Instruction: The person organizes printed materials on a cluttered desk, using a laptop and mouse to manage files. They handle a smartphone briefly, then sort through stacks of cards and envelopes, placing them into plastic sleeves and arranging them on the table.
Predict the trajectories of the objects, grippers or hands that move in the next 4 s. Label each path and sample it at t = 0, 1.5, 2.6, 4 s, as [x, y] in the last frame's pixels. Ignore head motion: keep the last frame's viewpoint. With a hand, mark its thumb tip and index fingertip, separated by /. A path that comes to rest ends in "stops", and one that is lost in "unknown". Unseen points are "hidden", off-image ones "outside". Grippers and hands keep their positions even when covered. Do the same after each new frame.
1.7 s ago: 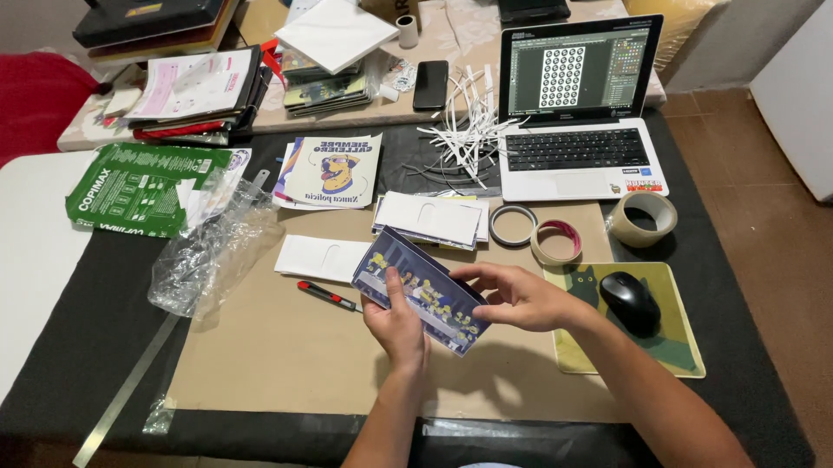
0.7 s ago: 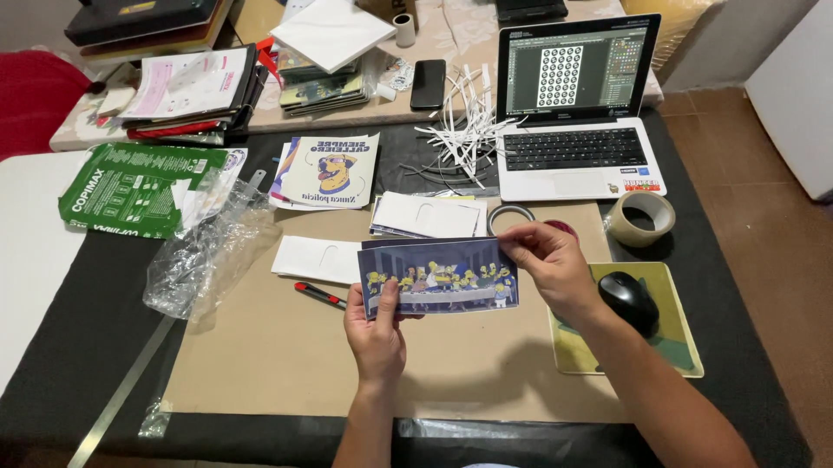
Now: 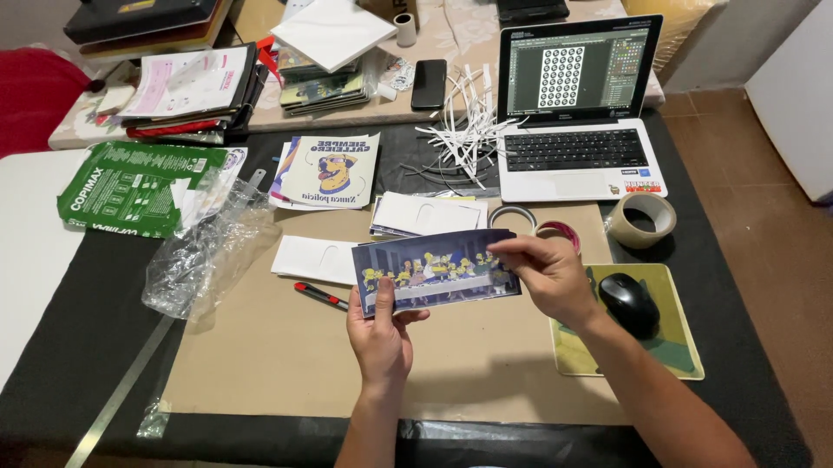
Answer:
purple Simpsons printed sheets: [436, 272] [456, 258] [445, 266] [445, 223]
white card with oval slot: hidden hidden [316, 233] [441, 260]
left hand: [380, 277]/[382, 282] [361, 276]/[349, 277] [275, 251]/[273, 238] [515, 328]/[489, 299]
right hand: [504, 259]/[496, 250] [495, 286]/[490, 226] [482, 292]/[478, 235] [503, 256]/[497, 230]

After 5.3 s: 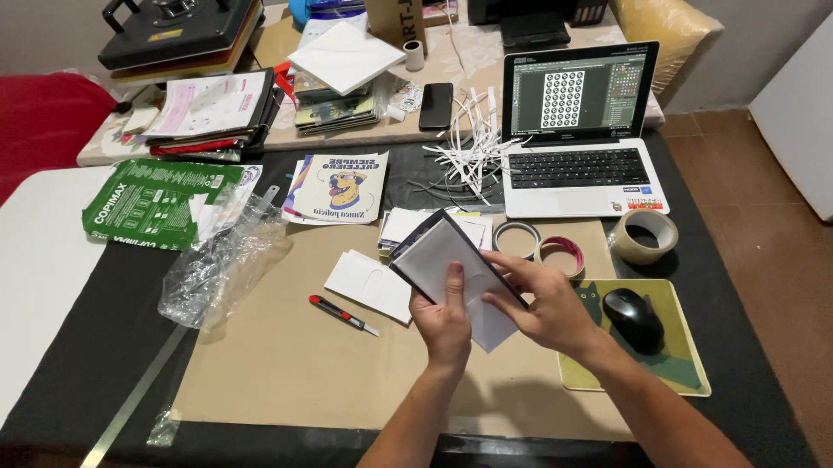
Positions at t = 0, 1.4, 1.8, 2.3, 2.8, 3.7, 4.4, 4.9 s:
purple Simpsons printed sheets: [419, 235] [438, 209] [436, 218] stops
white card with oval slot: [462, 279] [441, 234] [433, 231] stops
stack of white slotted cards: [368, 286] [368, 286] [368, 286] [382, 285] [346, 276] [140, 198] [428, 310] [455, 319]
left hand: [458, 263]/[448, 259] [432, 239]/[427, 244] [438, 253]/[413, 252] [382, 291]/[334, 268] [328, 277]/[311, 263] [121, 218]/[106, 219] [386, 261]/[382, 247] [259, 214]/[246, 203]
right hand: [489, 294]/[481, 249] [498, 269]/[505, 243] [492, 308]/[494, 292] [489, 314]/[491, 290] [485, 312]/[490, 292] [473, 307]/[493, 301] [448, 320]/[437, 310] [467, 315]/[461, 276]

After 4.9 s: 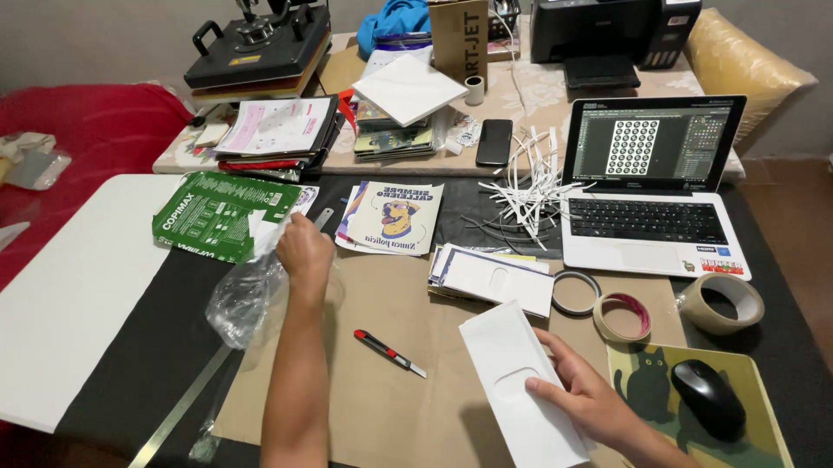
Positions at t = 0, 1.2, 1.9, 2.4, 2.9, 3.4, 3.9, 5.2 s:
stack of white slotted cards: [521, 387] [450, 331] [478, 361] [485, 338] [489, 342] [430, 323] [540, 389] [467, 421]
clear plastic bag: [260, 292] [501, 371] [500, 376] [507, 360] [537, 373] [491, 337] [529, 380] [467, 418]
left hand: [313, 238]/[303, 226] [501, 413]/[443, 374] [395, 335]/[388, 321] [536, 451]/[545, 443] [498, 391]/[456, 330] [425, 343]/[418, 325] [529, 399]/[530, 362] [457, 411]/[473, 390]
right hand: [529, 379]/[521, 332] [470, 325]/[482, 294] [494, 353]/[493, 319] [504, 332]/[519, 319] [511, 310]/[505, 301] [555, 340]/[533, 318] [602, 418]/[498, 331] [475, 397]/[465, 389]

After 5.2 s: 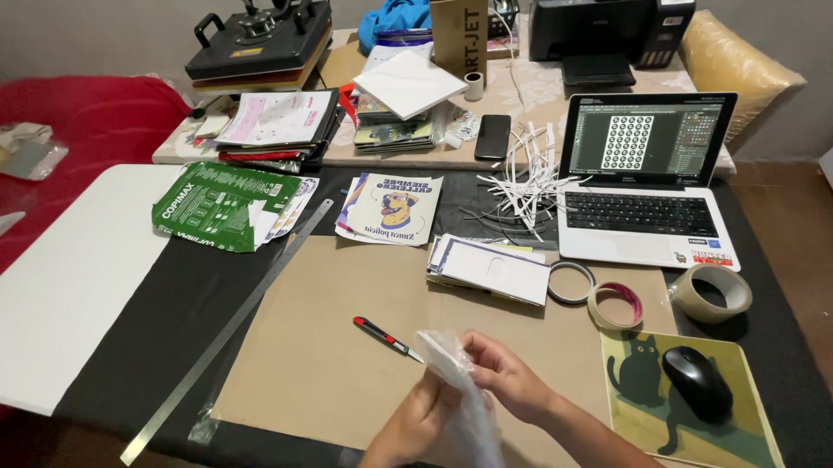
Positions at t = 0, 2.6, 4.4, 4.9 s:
stack of white slotted cards: [462, 390] [149, 307] stops
clear plastic bag: [462, 387] [147, 311] stops
left hand: [453, 383]/[468, 367] [353, 135]/[356, 126] [362, 135]/[352, 129] [373, 140]/[351, 143]
right hand: [470, 368]/[460, 364] [423, 343]/[427, 351] unknown

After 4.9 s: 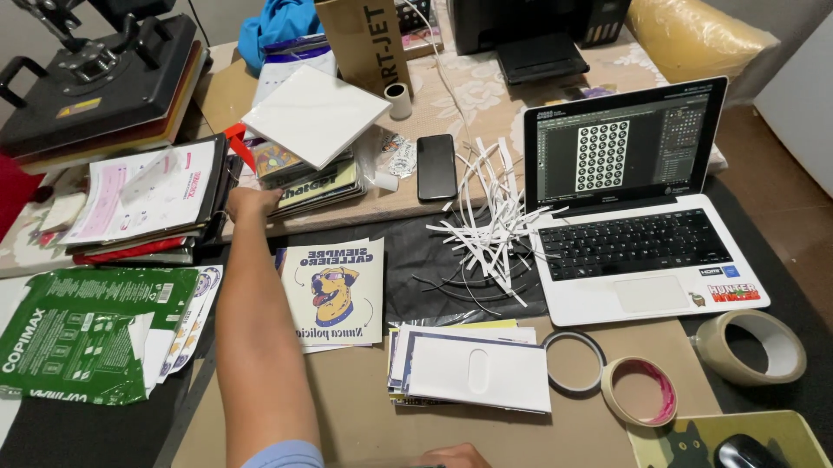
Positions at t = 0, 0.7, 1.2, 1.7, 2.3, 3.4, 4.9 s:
stack of sleeved cartoon cards: [286, 164] [272, 179] [279, 181] [284, 190] [217, 241] outside outside
left hand: [280, 191]/[253, 199] [246, 211]/[250, 206] [243, 175]/[230, 194] [263, 182]/[273, 184] [189, 246]/[174, 254] outside [408, 460]/[395, 454]

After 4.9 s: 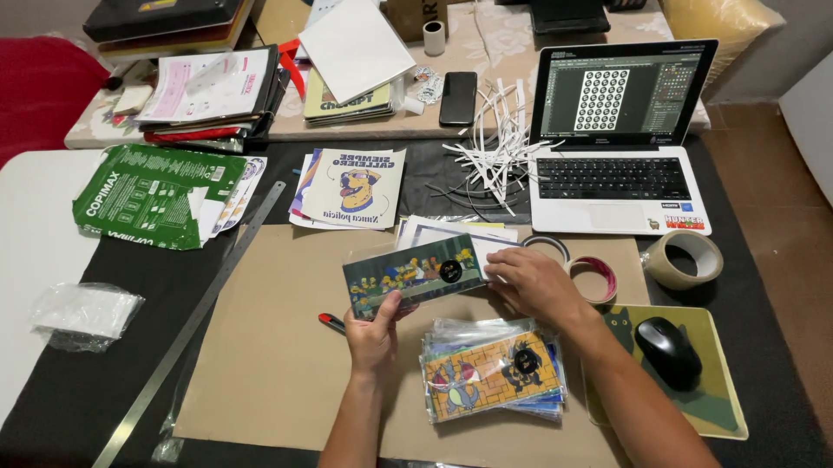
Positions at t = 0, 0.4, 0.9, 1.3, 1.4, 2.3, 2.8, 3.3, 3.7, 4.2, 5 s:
purple Simpsons printed sheets: [449, 231] [449, 231] [449, 231] [459, 260] [467, 256] [428, 251] [437, 247] [477, 243] [484, 251] [491, 241] [426, 271]
white card with oval slot: [482, 247] [482, 247] [464, 257] [488, 231] [498, 225] [494, 225] [494, 229] hidden hidden hidden hidden
green Simpsons card in plastic sleeve: [413, 274] [350, 276] [328, 297] stops
left hand: [397, 291]/[388, 287] [333, 291]/[314, 284] [318, 301]/[266, 294] [423, 264]/[412, 256] [426, 247]/[414, 246] [382, 234]/[382, 236] [381, 230]/[377, 229] [495, 300]/[502, 290] [489, 314]/[498, 302] [450, 273]/[418, 248] [409, 249]/[381, 258]
right hand: [496, 285]/[489, 273] [492, 295]/[489, 242] [492, 302]/[487, 234] [505, 286]/[512, 224] [511, 280]/[524, 217] [504, 277]/[525, 221] [501, 282]/[525, 219] [510, 252]/[501, 230] [517, 238]/[497, 229] [506, 260]/[501, 225] [482, 273]/[487, 231]

